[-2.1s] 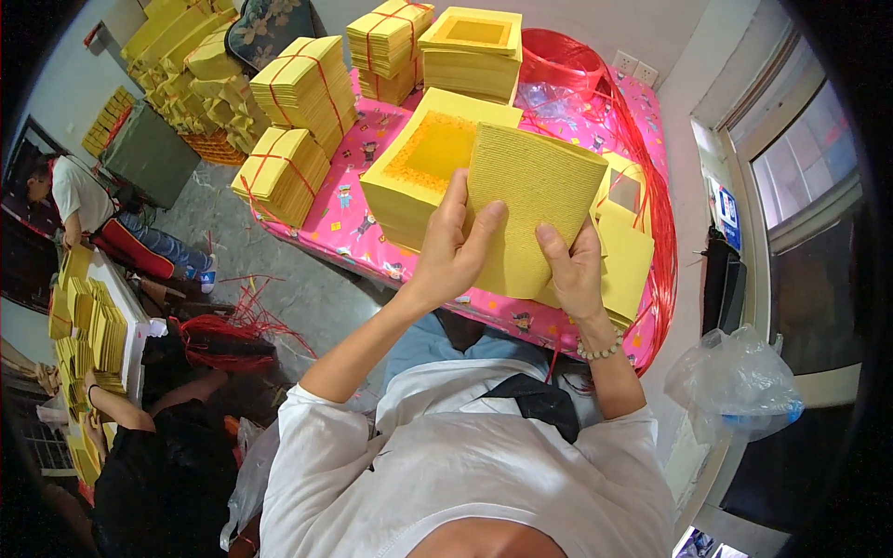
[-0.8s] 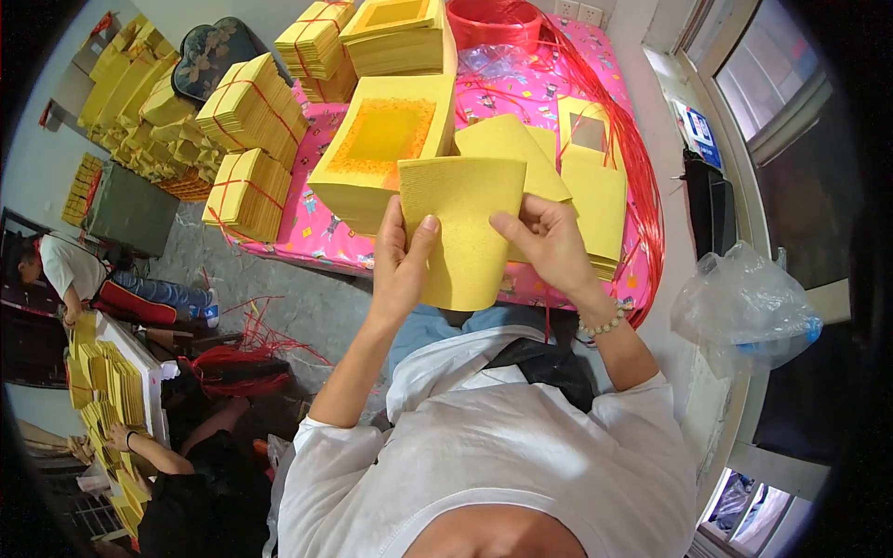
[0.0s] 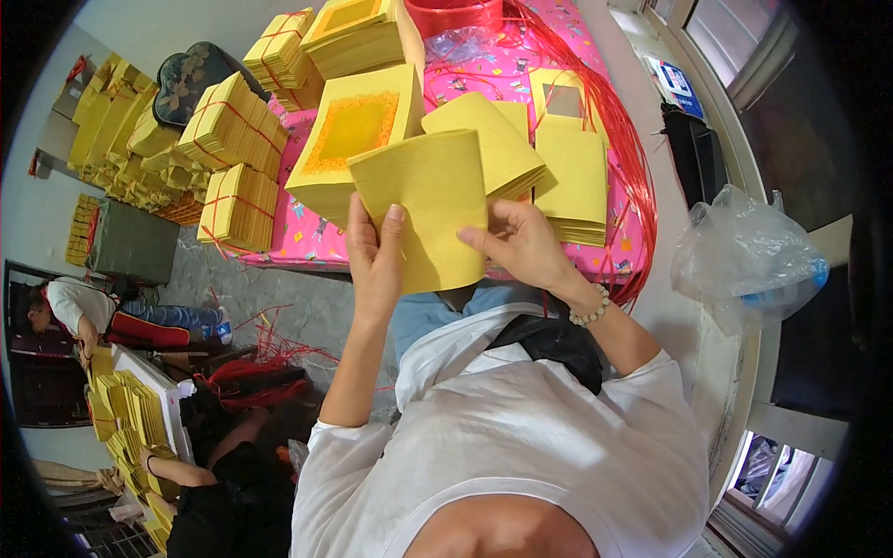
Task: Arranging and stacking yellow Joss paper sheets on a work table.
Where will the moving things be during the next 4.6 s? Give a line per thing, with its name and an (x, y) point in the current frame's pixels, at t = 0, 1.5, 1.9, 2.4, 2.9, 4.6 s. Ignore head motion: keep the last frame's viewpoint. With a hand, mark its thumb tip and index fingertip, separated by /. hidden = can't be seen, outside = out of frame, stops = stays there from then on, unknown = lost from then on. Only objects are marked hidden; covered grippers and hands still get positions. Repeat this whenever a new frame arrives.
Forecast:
sheaf of yellow joss paper: (427, 206) (484, 154) (486, 159) (488, 164) (492, 158) (516, 135)
left hand: (397, 204)/(394, 188) (462, 144)/(448, 142) (468, 146)/(450, 144) (473, 148)/(448, 141) (482, 184)/(466, 159) (348, 176)/(343, 175)
right hand: (464, 230)/(461, 230) (523, 150)/(530, 145) (525, 152)/(534, 145) (491, 145)/(486, 111) (497, 142)/(492, 109) (389, 180)/(401, 168)

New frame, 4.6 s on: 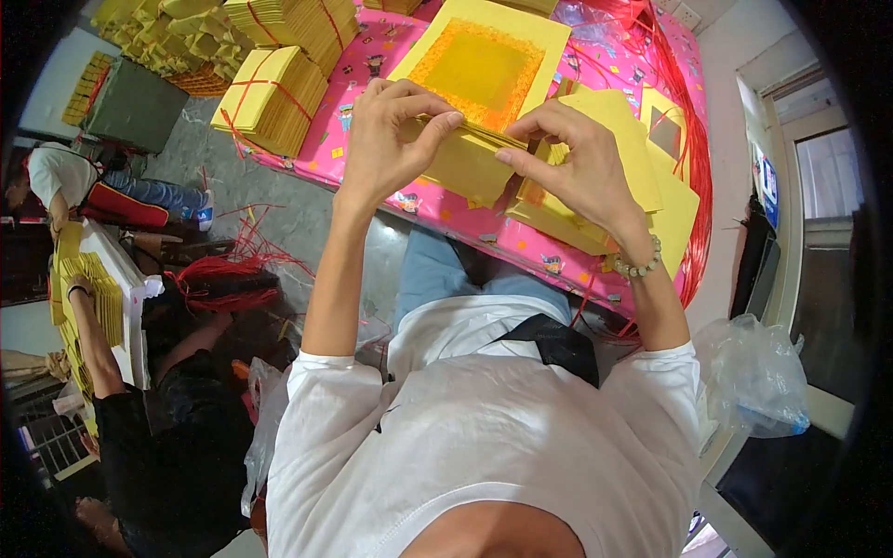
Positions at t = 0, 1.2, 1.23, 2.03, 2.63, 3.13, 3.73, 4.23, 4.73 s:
sheaf of yellow joss paper: (477, 67) (477, 69) (477, 70) (491, 46) (537, 101) (549, 112) (551, 126) (550, 118) (567, 126)
left hand: (454, 118)/(444, 111) (461, 131)/(450, 118) (461, 131)/(450, 118) (455, 87)/(458, 69) (497, 109)/(504, 78) (522, 105)/(518, 64) (529, 107)/(528, 75) (540, 89)/(543, 82) (553, 108)/(549, 78)
right hand: (512, 149)/(525, 140) (511, 135)/(520, 134) (511, 136)/(521, 134) (527, 105)/(547, 80) (539, 171)/(551, 83) (562, 165)/(568, 95) (582, 143)/(577, 101) (595, 115)/(567, 98) (596, 140)/(587, 104)

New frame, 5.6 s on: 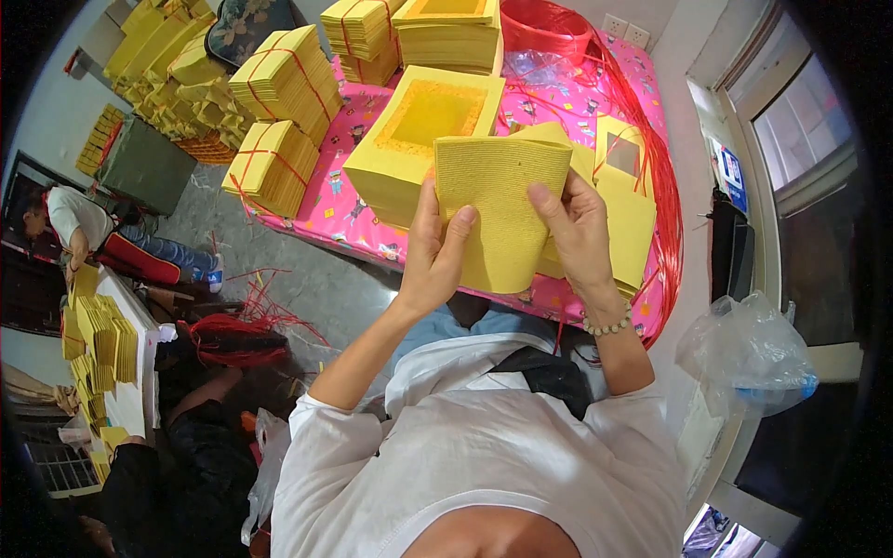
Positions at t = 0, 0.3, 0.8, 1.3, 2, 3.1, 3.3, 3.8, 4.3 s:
sheaf of yellow joss paper: (500, 209) (501, 225) (492, 243) (482, 251) (471, 232) (545, 181) (549, 183) (545, 179) (542, 174)
left hand: (471, 207)/(463, 169) (474, 218)/(469, 183) (468, 230)/(466, 208) (456, 241)/(450, 209) (444, 234)/(432, 200) (532, 170)/(512, 158) (537, 174)/(514, 160) (533, 191)/(494, 153) (517, 229)/(522, 189)
right hand: (533, 185)/(522, 168) (547, 184)/(536, 174) (527, 233)/(517, 227) (513, 272)/(504, 267) (512, 295)/(506, 284) (568, 168)/(577, 160) (570, 169)/(580, 152) (568, 169)/(572, 149) (567, 159)/(572, 138)

